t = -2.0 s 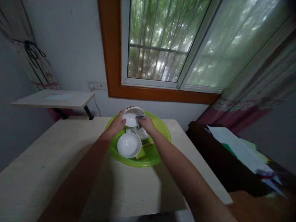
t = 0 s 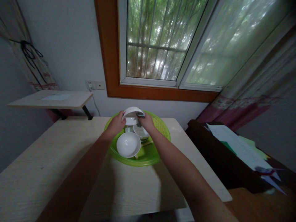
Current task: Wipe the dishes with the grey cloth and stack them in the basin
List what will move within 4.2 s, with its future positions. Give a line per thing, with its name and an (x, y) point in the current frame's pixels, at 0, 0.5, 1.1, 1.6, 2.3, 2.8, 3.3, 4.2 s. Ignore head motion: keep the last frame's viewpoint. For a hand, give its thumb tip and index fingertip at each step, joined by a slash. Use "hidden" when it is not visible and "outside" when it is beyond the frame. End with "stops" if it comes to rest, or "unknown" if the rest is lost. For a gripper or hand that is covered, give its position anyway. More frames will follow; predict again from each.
grey cloth: (139, 118) (139, 118) (139, 119) (139, 116) (141, 116) (139, 115) (127, 115) (127, 117)
left hand: (125, 119)/(126, 113) (123, 121)/(127, 113) (124, 120)/(126, 111) (123, 122)/(130, 111) (128, 117)/(128, 109) (122, 111)/(125, 113) (124, 113)/(125, 115) (121, 111)/(122, 114)
right hand: (138, 116)/(137, 114) (140, 119)/(137, 112) (137, 119)/(136, 118) (141, 119)/(138, 111) (140, 116)/(138, 114) (138, 114)/(137, 113) (128, 121)/(131, 113) (121, 131)/(126, 119)

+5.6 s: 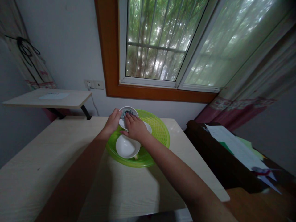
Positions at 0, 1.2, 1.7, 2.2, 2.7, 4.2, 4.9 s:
grey cloth: (127, 115) (127, 117) (127, 116) (125, 121) (128, 116) (125, 117) (130, 115)
left hand: (121, 111)/(122, 114) (122, 112)/(122, 111) (119, 111)/(119, 109) (120, 111)/(120, 109) (121, 111)/(121, 111) (119, 110)/(121, 114) (122, 111)/(123, 115)
right hand: (121, 132)/(125, 117) (125, 132)/(125, 124) (124, 130)/(125, 122) (123, 131)/(121, 123) (126, 130)/(126, 121) (121, 129)/(124, 122) (121, 129)/(126, 117)

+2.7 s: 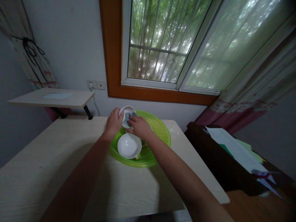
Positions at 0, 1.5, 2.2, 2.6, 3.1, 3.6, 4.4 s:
grey cloth: (129, 117) (126, 117) (131, 115) (129, 119) (126, 119) (131, 113) (125, 121)
right hand: (127, 130)/(128, 122) (122, 130)/(125, 122) (122, 129)/(127, 117) (122, 128)/(129, 125) (123, 130)/(119, 123) (122, 132)/(127, 117) (126, 127)/(122, 119)

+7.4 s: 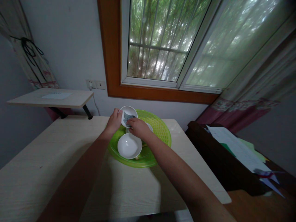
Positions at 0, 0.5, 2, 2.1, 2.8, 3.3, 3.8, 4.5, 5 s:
grey cloth: (129, 118) (127, 120) (129, 124) (128, 124) (131, 115) (127, 120) (128, 117) (123, 121) (128, 115)
right hand: (131, 128)/(127, 125) (129, 130)/(126, 126) (128, 130)/(123, 123) (127, 130)/(122, 121) (131, 129)/(129, 124) (128, 130)/(122, 122) (130, 126)/(127, 125) (126, 133)/(119, 124) (131, 125)/(129, 124)

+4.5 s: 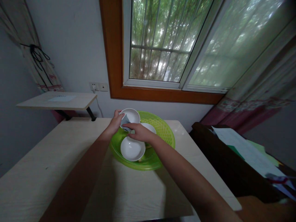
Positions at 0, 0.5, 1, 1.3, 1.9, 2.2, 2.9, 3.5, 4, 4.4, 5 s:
grey cloth: (125, 123) (131, 117) (132, 116) (129, 116) (127, 122) (129, 121) (129, 120) (126, 122) (131, 118) (126, 124) (133, 119)
left hand: (124, 114)/(122, 112) (125, 115)/(122, 112) (124, 119)/(122, 113) (123, 112)/(120, 111) (124, 111)/(122, 107) (127, 115)/(124, 108) (125, 111)/(124, 110) (125, 112)/(125, 109) (126, 112)/(127, 111) (125, 112)/(126, 112) (129, 114)/(130, 115)
right hand: (129, 134)/(122, 126) (134, 127)/(131, 126) (135, 124)/(133, 123) (133, 124)/(131, 123) (129, 133)/(123, 126) (133, 128)/(126, 125) (134, 128)/(130, 126) (125, 131)/(122, 127) (130, 127)/(132, 126) (125, 133)/(121, 125) (124, 134)/(127, 121)

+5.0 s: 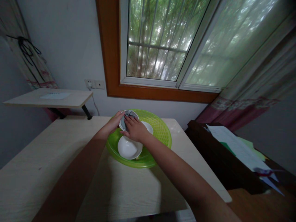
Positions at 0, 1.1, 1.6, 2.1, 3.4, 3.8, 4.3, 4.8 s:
grey cloth: (130, 117) (122, 124) (130, 116) (130, 115) (123, 120) (125, 119) (126, 120) (124, 123)
left hand: (126, 113)/(127, 114) (121, 110)/(121, 111) (123, 110)/(124, 112) (125, 111)/(127, 112) (122, 110)/(123, 111) (122, 114)/(122, 109) (121, 111)/(119, 111) (123, 112)/(122, 112)
right hand: (121, 133)/(124, 119) (121, 129)/(123, 127) (125, 125)/(130, 124) (124, 126)/(126, 118) (125, 131)/(119, 120) (129, 127)/(124, 126) (130, 128)/(124, 126) (126, 128)/(119, 118)

